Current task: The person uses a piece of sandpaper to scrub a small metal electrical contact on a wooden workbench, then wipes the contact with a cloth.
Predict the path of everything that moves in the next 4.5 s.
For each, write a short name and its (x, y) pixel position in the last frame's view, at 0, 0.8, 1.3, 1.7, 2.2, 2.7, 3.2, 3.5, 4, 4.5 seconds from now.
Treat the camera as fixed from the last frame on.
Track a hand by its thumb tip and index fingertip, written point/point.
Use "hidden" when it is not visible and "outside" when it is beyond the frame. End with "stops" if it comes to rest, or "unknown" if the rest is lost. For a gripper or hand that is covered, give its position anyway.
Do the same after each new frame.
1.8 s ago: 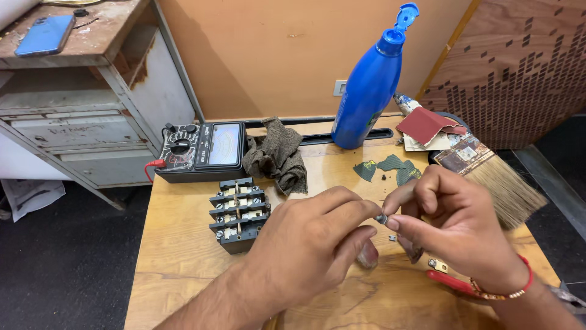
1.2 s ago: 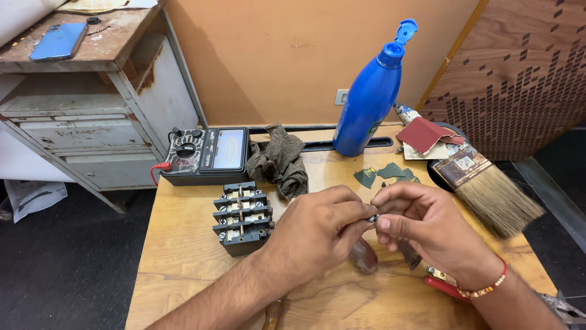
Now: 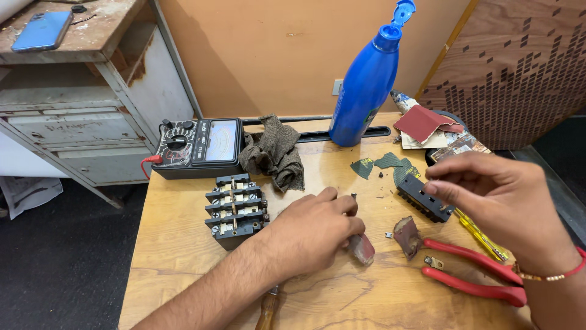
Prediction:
worn red sandpaper piece: (362, 248) (351, 239) (351, 233) (351, 229) (334, 245) (338, 244) (336, 243) (335, 244) (326, 240) (325, 246)
small metal electrical contact: hidden hidden hidden hidden hidden (375, 227) (356, 239) (343, 246) stops
left hand: (341, 245)/(355, 234) (331, 251)/(329, 243) (344, 230)/(339, 229) (345, 215)/(348, 231) (310, 260)/(316, 235) (344, 261)/(331, 239) (345, 264)/(333, 240) (343, 266)/(335, 237) (334, 266)/(336, 239) (330, 266)/(339, 230)
right hand: (434, 186)/(432, 171) (399, 256)/(394, 241) (377, 243)/(361, 217) (396, 236)/(387, 229) (375, 255)/(353, 242) (381, 229)/(379, 216) (360, 244)/(356, 237) (373, 251)/(351, 242) (351, 260)/(347, 246) (357, 258)/(353, 246)

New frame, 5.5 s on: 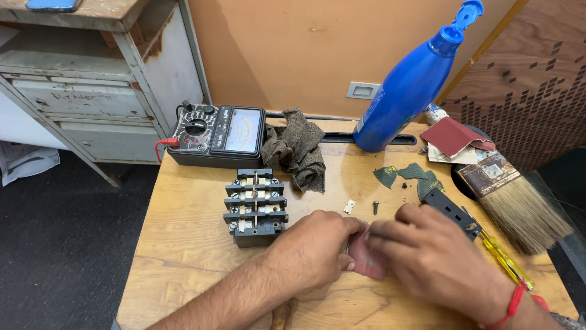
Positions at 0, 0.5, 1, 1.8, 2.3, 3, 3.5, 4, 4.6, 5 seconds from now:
worn red sandpaper piece: (366, 254) (369, 241) (368, 240) (363, 251) stops
left hand: (353, 268)/(359, 238) (351, 268)/(354, 239) (347, 268)/(351, 241) (345, 265)/(357, 240) (346, 263)/(356, 236) (346, 260)/(353, 242) (345, 264)/(353, 240) (348, 265)/(356, 239) (343, 263)/(355, 237) (344, 258)/(359, 234)
right hand: (392, 265)/(371, 243) (396, 281)/(367, 259) (392, 284)/(365, 260) (392, 282)/(363, 256) (397, 276)/(368, 251) (399, 285)/(365, 256) (400, 283)/(368, 253) (395, 276)/(370, 248) (397, 273)/(369, 243) (399, 261)/(378, 239)

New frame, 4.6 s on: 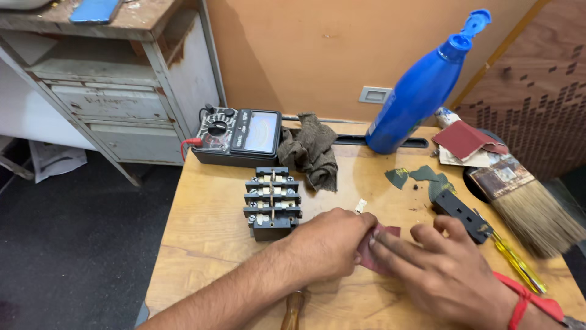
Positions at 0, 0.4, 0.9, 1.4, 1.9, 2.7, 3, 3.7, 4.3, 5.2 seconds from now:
right hand: (405, 268)/(378, 238) (408, 257)/(387, 235) (404, 263)/(395, 243) (408, 257)/(388, 230) (402, 255)/(388, 235) (394, 288)/(386, 267) (378, 263)/(374, 270) (403, 273)/(396, 256) (389, 248)/(374, 226) (403, 279)/(378, 249)

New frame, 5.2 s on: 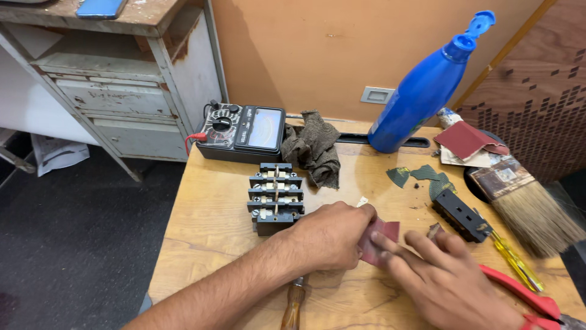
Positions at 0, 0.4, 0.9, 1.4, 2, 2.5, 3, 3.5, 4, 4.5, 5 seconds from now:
right hand: (405, 282)/(381, 251) (403, 282)/(387, 257) (384, 292)/(381, 249) (380, 295)/(390, 264) (382, 308)/(396, 263) (350, 293)/(386, 232) (335, 306)/(381, 229) (351, 319)/(380, 237) (385, 313)/(379, 246) (388, 309)/(373, 241) (416, 254)/(419, 236)

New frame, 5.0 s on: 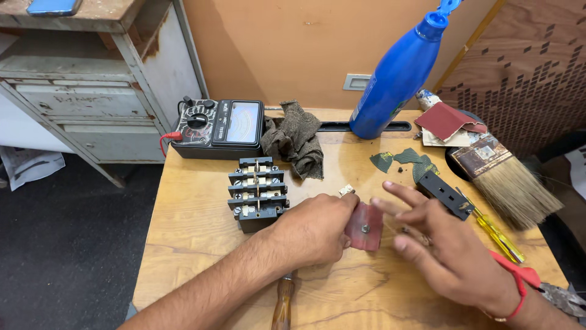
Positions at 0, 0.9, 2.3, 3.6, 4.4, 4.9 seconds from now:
small metal electrical contact: (364, 229) (375, 214) (374, 210) hidden hidden hidden
left hand: (343, 244)/(343, 216) (344, 244)/(342, 220) (366, 215)/(361, 216) (349, 241)/(344, 224) (341, 242)/(338, 227) (344, 241)/(344, 226)
right hand: (401, 236)/(403, 218) (389, 207)/(409, 199) (383, 207)/(376, 213) (360, 239)/(367, 233) (352, 243)/(351, 231) (362, 232)/(355, 213)

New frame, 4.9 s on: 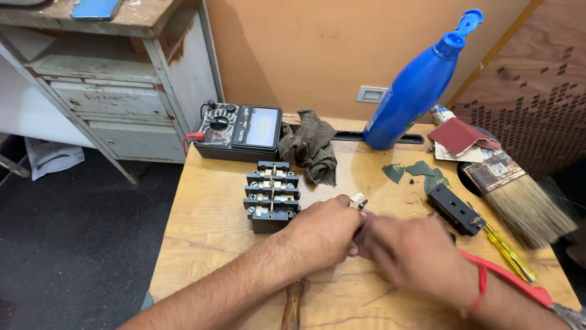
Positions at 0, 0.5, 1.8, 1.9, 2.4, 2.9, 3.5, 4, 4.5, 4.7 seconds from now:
right hand: (371, 242)/(365, 223) (375, 226)/(378, 222) (374, 234)/(373, 223) (375, 237)/(374, 225) (371, 241)/(370, 225) (375, 242)/(378, 231) (362, 249)/(369, 242) (375, 238)/(384, 238) (385, 257)/(382, 246) (380, 251)/(377, 244)

